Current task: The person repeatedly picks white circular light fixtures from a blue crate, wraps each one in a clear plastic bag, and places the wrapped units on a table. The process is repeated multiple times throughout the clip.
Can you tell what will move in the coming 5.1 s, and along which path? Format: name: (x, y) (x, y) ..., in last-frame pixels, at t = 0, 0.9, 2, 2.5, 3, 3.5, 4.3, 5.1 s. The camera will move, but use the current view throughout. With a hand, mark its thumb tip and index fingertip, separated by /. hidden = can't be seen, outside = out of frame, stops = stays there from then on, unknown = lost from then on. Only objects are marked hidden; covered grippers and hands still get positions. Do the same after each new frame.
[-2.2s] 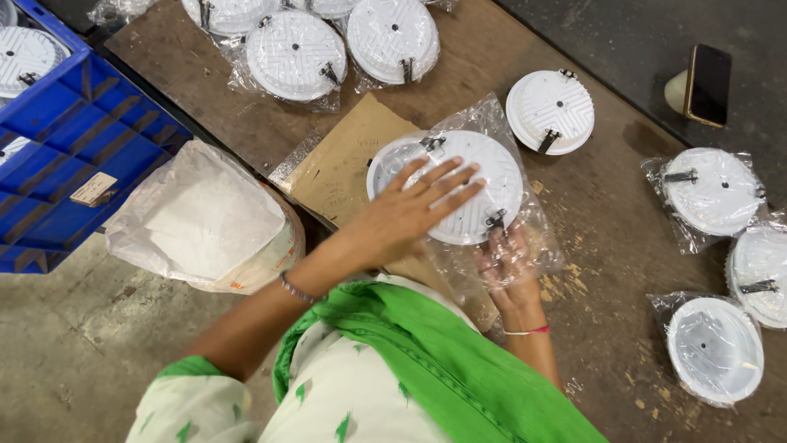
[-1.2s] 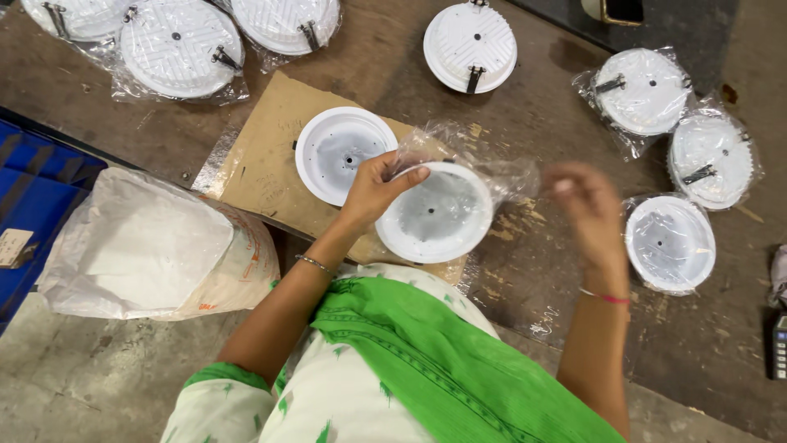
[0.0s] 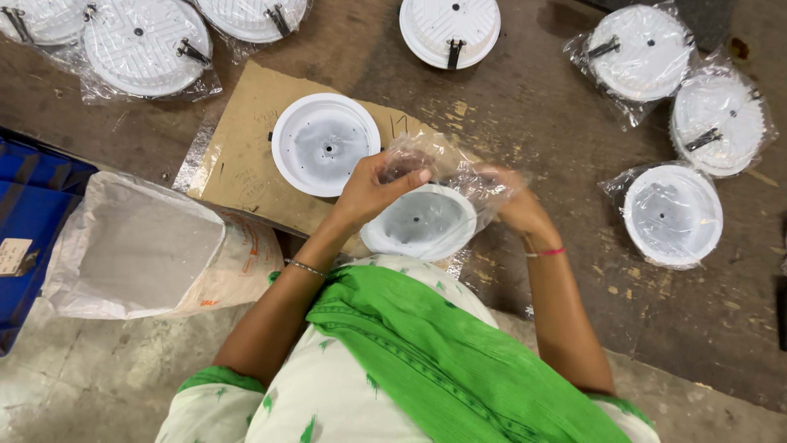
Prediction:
white round light fixture: (418, 223) (421, 232) (429, 232) (427, 234) (425, 235) (426, 235) (447, 203) (324, 151)
clear plastic bag: (440, 194) (427, 213) (445, 218) (436, 223) (434, 227) (430, 227) (447, 203) (320, 149)
left hand: (425, 176)/(428, 166) (424, 189)/(418, 174) (455, 249)/(450, 196) (446, 241)/(428, 178) (436, 192)/(440, 185) (431, 216)/(428, 198) (413, 174)/(400, 131) (264, 170)/(270, 141)
right hand: (471, 196)/(466, 173) (439, 197)/(439, 184) (462, 202)/(442, 185) (450, 200)/(434, 183) (449, 204)/(441, 195) (450, 199)/(442, 187) (499, 172)/(504, 154) (359, 104)/(363, 87)

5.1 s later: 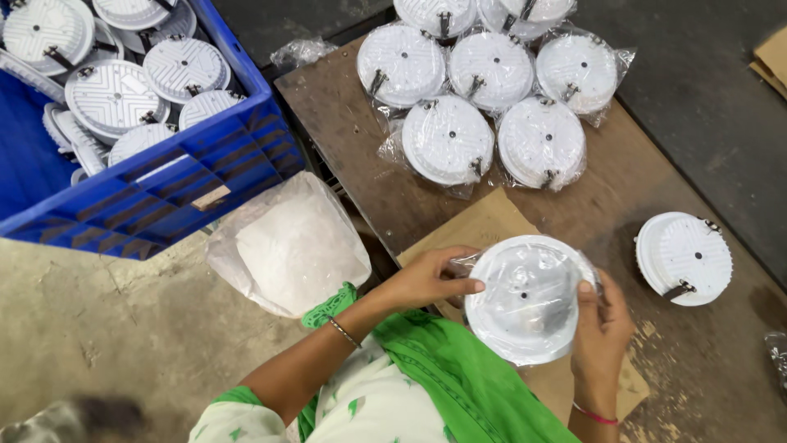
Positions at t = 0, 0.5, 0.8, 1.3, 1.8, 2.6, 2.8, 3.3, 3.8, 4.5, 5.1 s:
white round light fixture: (526, 299) (477, 83) outside hidden hidden hidden hidden hidden hidden hidden hidden
clear plastic bag: (524, 295) (477, 83) outside hidden hidden hidden hidden hidden hidden hidden hidden
white round light fixture: (535, 298) (535, 298) (535, 298) (535, 298) (569, 293) (599, 316) (593, 315) (607, 300) (598, 324) stops
left hand: (476, 288)/(481, 257) (430, 87)/(428, 81) outside outside (416, 111)/(404, 78) (275, 196)/(280, 194) (252, 233)/(260, 231) (244, 229)/(232, 214) (313, 279)/(310, 275) (315, 265)/(304, 261) (324, 249)/(338, 206)
right hand: (583, 286)/(586, 269) (609, 330)/(605, 310) (585, 347)/(581, 329) (579, 364)/(588, 356) (564, 345)/(578, 329) (636, 361)/(630, 347) (634, 354)/(626, 343) (599, 339)/(614, 329) (487, 321)/(508, 294) (466, 330)/(489, 309) (427, 293)/(416, 279)

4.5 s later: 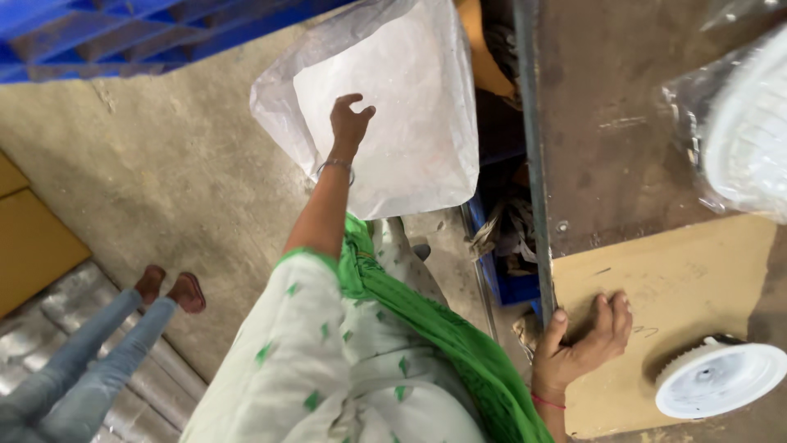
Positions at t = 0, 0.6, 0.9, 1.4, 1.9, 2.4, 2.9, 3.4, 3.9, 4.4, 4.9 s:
white round light fixture: (721, 379) (721, 379) (721, 379) (721, 379) (721, 379) (721, 379) (721, 379) (742, 401) (636, 352) (638, 327) (675, 355)
clear plastic bag: hidden (448, 133) (660, 337) (702, 403) (604, 258) (608, 249) (639, 252) (627, 235) (652, 250) (716, 311) (713, 319)
left hand: (378, 100)/(363, 86) (442, 204)/(507, 171) (568, 426)/outside (678, 405)/(704, 363) (546, 174)/(529, 162) (655, 252)/(709, 204) (621, 328)/(693, 276) (668, 286)/(690, 269) (687, 324)/(710, 300) (676, 395)/(715, 382) (679, 412)/(708, 392)
right hand: (560, 310)/(601, 299) (558, 306)/(555, 288) (611, 315)/(654, 281) (640, 380)/(779, 365) (540, 332)/(691, 303) (533, 308)/(654, 286) (631, 390)/(687, 388) (679, 400)/(694, 397) (624, 371)/(628, 354) (625, 355)/(633, 345) (646, 387)/(662, 355)

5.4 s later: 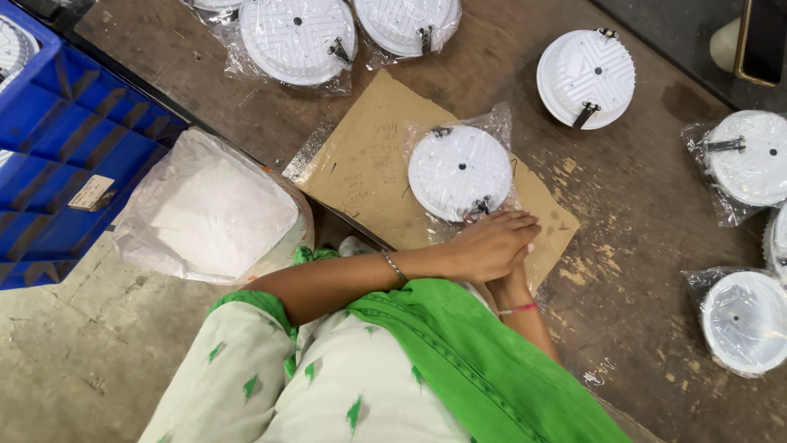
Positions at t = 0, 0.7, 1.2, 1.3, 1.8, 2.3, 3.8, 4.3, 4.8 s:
white round light fixture: (460, 172) (462, 163) (479, 184) (477, 199) (443, 228) (445, 230) (450, 245) (440, 238) (445, 238)
clear plastic bag: (465, 170) (469, 169) (497, 187) (512, 182) (448, 200) (446, 204) (457, 226) (447, 225) (448, 230)
left hand: (529, 252)/(541, 228) (455, 219)/(489, 214) (443, 198)/(474, 180) (451, 163)/(463, 167) (426, 163)/(435, 149) (444, 182)/(447, 150) (458, 209)/(469, 200) (454, 206)/(461, 185) (448, 200)/(460, 205)
right hand: (521, 228)/(500, 206) (487, 214)/(497, 201) (605, 232)/(607, 219) (596, 216)/(601, 203) (488, 212)/(478, 202) (473, 212)/(462, 193) (469, 216)/(464, 207) (465, 212)/(462, 200) (476, 214)/(465, 199)

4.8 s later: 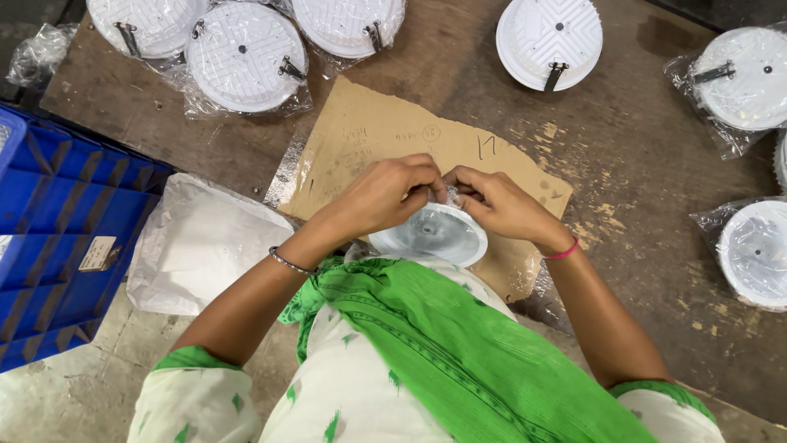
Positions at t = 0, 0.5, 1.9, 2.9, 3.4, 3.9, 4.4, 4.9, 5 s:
white round light fixture: (429, 233) (435, 235) (274, 66) outside outside outside stops
clear plastic bag: (432, 224) (437, 227) (271, 65) outside outside outside stops
white round light fixture: (550, 39) (550, 39) (550, 39) (550, 39) (550, 39) (550, 39) (545, 41) (561, 90) (570, 107)
left hand: (424, 195)/(437, 198) (424, 200)/(440, 197) (259, 63)/(272, 56) outside outside outside (186, 150)/(115, 105) (243, 202)/(194, 172) (284, 185)/(247, 149)
right hand: (458, 201)/(445, 188) (453, 197)/(444, 187) (347, 164)/(319, 133) (395, 179)/(392, 163) (390, 183)/(384, 167) (555, 119)/(570, 110) (550, 68)/(599, 73) (584, 114)/(589, 102) (597, 125)/(598, 110)

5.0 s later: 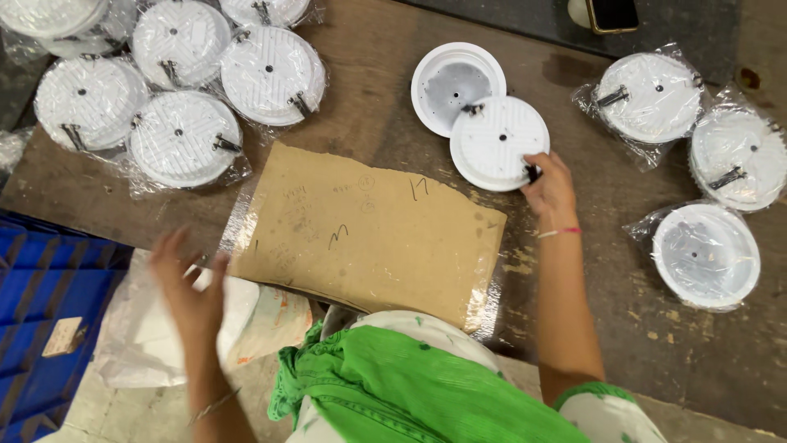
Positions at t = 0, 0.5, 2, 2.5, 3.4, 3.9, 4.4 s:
white round light fixture: (499, 143) (581, 217) (560, 207) (477, 158) (459, 145) (435, 152) (435, 152)
white round light fixture: (456, 86) (453, 88) (422, 114) (426, 144) (485, 131) hidden hidden
left hand: (230, 251)/(189, 223) (439, 121)/(450, 103) (397, 150)/(394, 139) (393, 180)/(402, 161) (172, 331)/(160, 325) (245, 317)/(242, 306) (290, 311)/(278, 301)
right hand: (529, 155)/(529, 141) (611, 244)/(607, 217) (589, 228)/(581, 208) (517, 165)/(515, 141) (538, 127)/(537, 117) unknown

